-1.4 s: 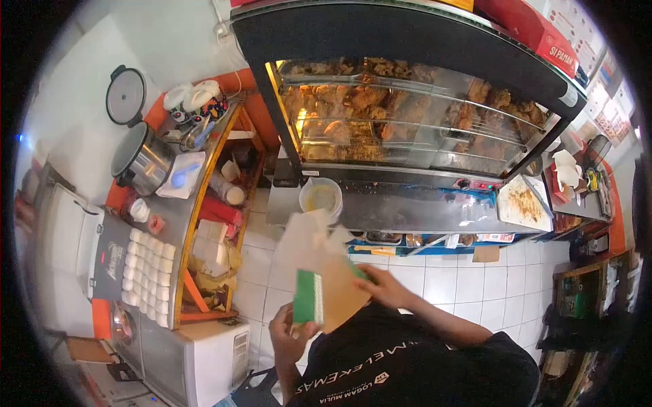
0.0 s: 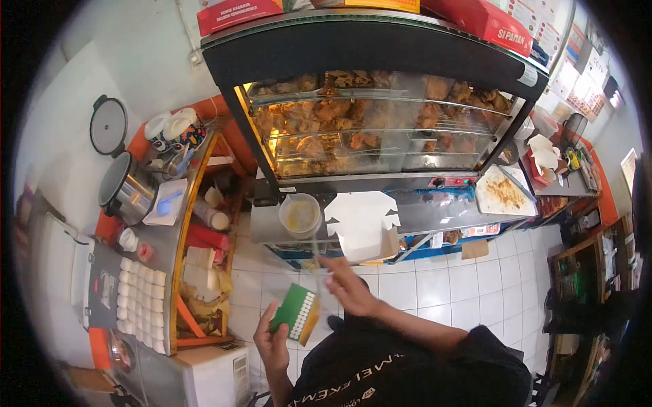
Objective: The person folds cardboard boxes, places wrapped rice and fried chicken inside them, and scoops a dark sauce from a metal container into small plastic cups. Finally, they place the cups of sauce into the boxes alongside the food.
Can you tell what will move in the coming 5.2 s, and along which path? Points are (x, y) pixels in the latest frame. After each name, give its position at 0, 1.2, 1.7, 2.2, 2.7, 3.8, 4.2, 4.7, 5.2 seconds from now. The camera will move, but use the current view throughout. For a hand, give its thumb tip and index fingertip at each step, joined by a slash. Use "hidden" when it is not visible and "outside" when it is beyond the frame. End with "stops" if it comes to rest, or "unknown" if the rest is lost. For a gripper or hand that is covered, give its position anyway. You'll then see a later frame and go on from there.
folding cardboard meal box: (296, 313) (215, 362) (154, 342) (108, 294) (95, 329) (96, 345) (97, 350) (86, 295) (174, 232)
paper-wrapped rice ball: hidden hidden hidden hidden hidden hidden (105, 358) (89, 310) (166, 245)
paper-wrapped rice ball: hidden hidden hidden hidden (96, 283) (96, 283) (94, 281) (78, 249) (260, 291)
left hand: (284, 324)/(274, 306) (214, 369)/(217, 359) (170, 342)/(175, 336) (130, 318)/(129, 312) (105, 349)/(115, 354) unknown
right hand: (327, 280)/(324, 263) (233, 340)/(231, 328) (186, 340)/(168, 337) (119, 273)/(124, 260) (81, 280)/(80, 277) (67, 314)/(69, 318) (98, 286)/(95, 287) (77, 248)/(79, 246) (262, 276)/(264, 276)

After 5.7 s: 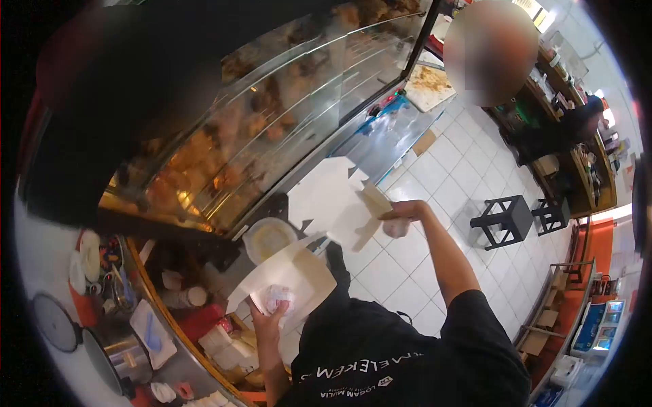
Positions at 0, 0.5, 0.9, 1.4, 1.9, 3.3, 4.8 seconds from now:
folding cardboard meal box: (287, 280) (319, 205) (320, 197) (313, 200) stops
folding cardboard meal box: (341, 207) (429, 170) (462, 139) (462, 128) (468, 160) (484, 151) (441, 150)
paper-wrapped rice ball: (275, 298) (311, 231) (310, 220) stops
paper-wrapped rice ball: (395, 225) (464, 223) (484, 199) (500, 185) (491, 178) hidden hidden
left hand: (287, 302)/(262, 285) (330, 218)/(308, 212) (350, 205)/(329, 205) (486, 148)/(474, 148) (485, 160)/(478, 143) (504, 150)/(493, 129) (433, 152)/(420, 154)
right hand: (382, 218)/(382, 214) (456, 209)/(450, 214) (478, 181)/(471, 187) (496, 176)/(480, 155) (489, 150)/(473, 142) (515, 179)/(508, 149) (493, 160)/(480, 133)

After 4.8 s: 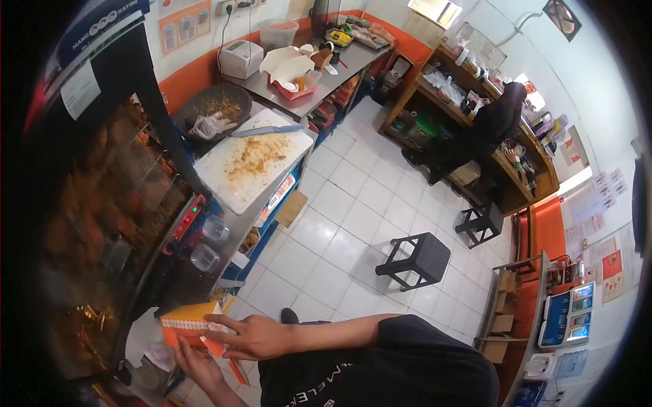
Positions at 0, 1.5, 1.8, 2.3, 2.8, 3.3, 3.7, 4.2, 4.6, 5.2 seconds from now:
folding cardboard meal box: (196, 326) (176, 312) (178, 308) (184, 289) (177, 294) (183, 296) (176, 293) stops
paper-wrapped rice ball: hidden hidden (272, 331) (217, 295) (171, 310) stops
sliding glass door: (127, 193) (127, 193) (127, 193) (127, 193) (127, 193) (127, 193) (127, 193) (127, 193) (127, 193) (97, 256)
left hand: (177, 340)/(177, 332) (208, 333)/(208, 324) (215, 344)/(217, 338) (184, 327)/(183, 328) (170, 330)/(152, 327) (161, 316)/(153, 311) (172, 311)/(160, 308) (218, 281)/(204, 274) (103, 271)/(85, 284) (112, 245)/(95, 228)
right hand: (232, 357)/(205, 329) (228, 344)/(225, 335) (246, 327)/(240, 322) (211, 284)/(208, 287) (166, 312)/(171, 296) (189, 268)/(183, 261) (211, 251)/(197, 245) (229, 233)/(208, 222) (253, 209)/(245, 202) (219, 227)/(212, 222)

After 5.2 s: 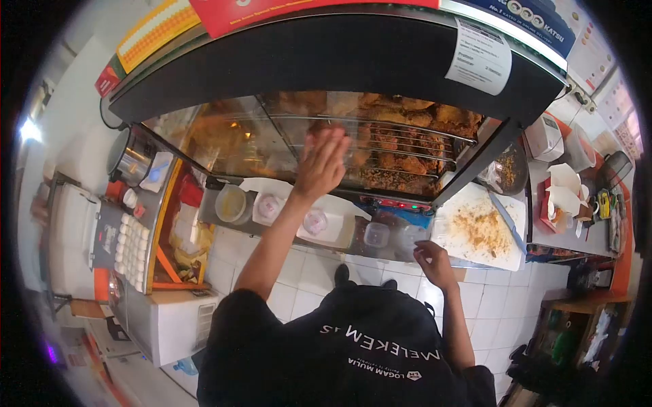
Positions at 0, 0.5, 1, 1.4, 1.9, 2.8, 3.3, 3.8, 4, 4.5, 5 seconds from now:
metal sauce container: hidden hidden (335, 165) (352, 201) (460, 240) (496, 224) stops
small metal scoop: hidden hidden hidden hidden (455, 236) (495, 226) (493, 224) (504, 221) (497, 218) (498, 228) (490, 230)
sliding glass door: (316, 140) (235, 139) (235, 139) (235, 139) hidden hidden hidden hidden hidden hidden hidden
left hand: (342, 161)/(347, 139) (298, 251)/(292, 229) (282, 249)/(283, 232) (306, 251)/(310, 236) (387, 264)/(393, 250) (472, 247)/(469, 241) stops
right hand: (417, 254)/(417, 244) (352, 154)/(348, 155) (362, 163)/(361, 164) (384, 226)/(383, 226) (474, 268)/(471, 268) (498, 244)/(495, 239) (498, 239)/(497, 237) (512, 238)/(511, 234) (502, 234)/(500, 231) (508, 243)/(504, 240) (500, 239)/(497, 238)

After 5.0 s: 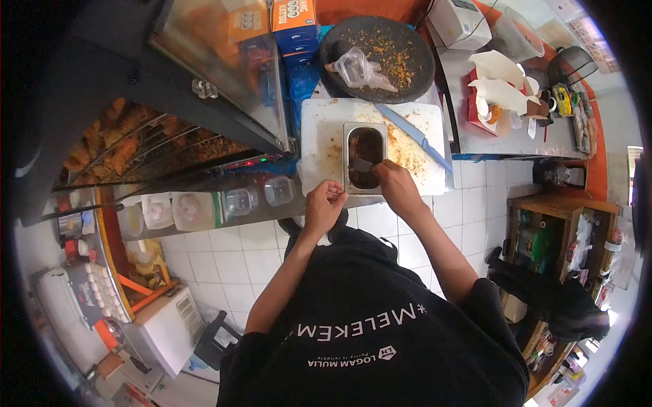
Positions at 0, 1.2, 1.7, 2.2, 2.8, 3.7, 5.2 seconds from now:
small metal scoop: (362, 165) (366, 169) (366, 169) (366, 169) (366, 169) (358, 158) (355, 148)
clear plastic glove: (359, 69) (359, 69) (363, 75) (381, 67) (427, 146) hidden hidden
left hand: (346, 194)/(341, 189) (333, 206)/(327, 196) (308, 229)/(306, 215) (400, 125)/(402, 105) (416, 203)/(421, 195) (354, 194)/(341, 189) (354, 190)/(342, 186)
right hand: (382, 174)/(379, 172) (389, 191)/(389, 175) (349, 79)/(348, 79) (439, 84)/(395, 57) (460, 117)/(432, 91) (371, 170)/(369, 167) (368, 163)/(368, 157)

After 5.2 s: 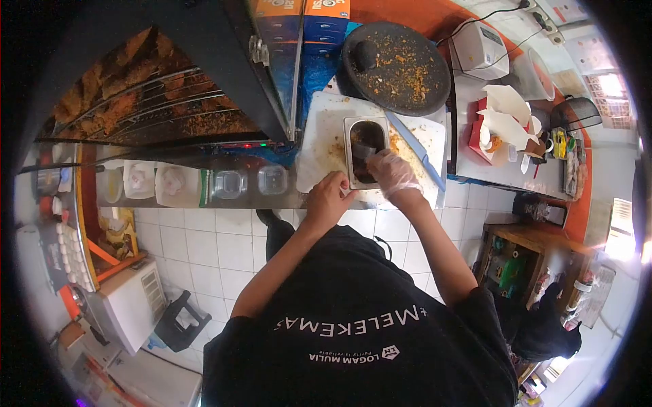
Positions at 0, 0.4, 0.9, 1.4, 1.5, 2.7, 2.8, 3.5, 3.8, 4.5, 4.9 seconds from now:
small metal scoop: (364, 153) (369, 163) (382, 159) (392, 157) (389, 159) (374, 164) (373, 163) (372, 165) (365, 166) (370, 162) (364, 158)
left hand: (355, 194)/(344, 188) (357, 192)/(345, 188) (363, 168)/(356, 164) (370, 159)/(366, 158) (371, 160)/(366, 161) outside/(402, 406) outside/(402, 398) outside outside (274, 226)/(270, 215) (348, 200)/(337, 180)
right hand: (372, 169)/(373, 163) (392, 163)/(390, 164) (414, 172)/(410, 171) (414, 178)/(412, 175) (407, 176)/(405, 174) (388, 180)/(389, 175) (389, 180)/(389, 175) (387, 185)/(386, 180) (382, 189)/(382, 183) (388, 183)/(390, 178) (378, 176)/(377, 170)

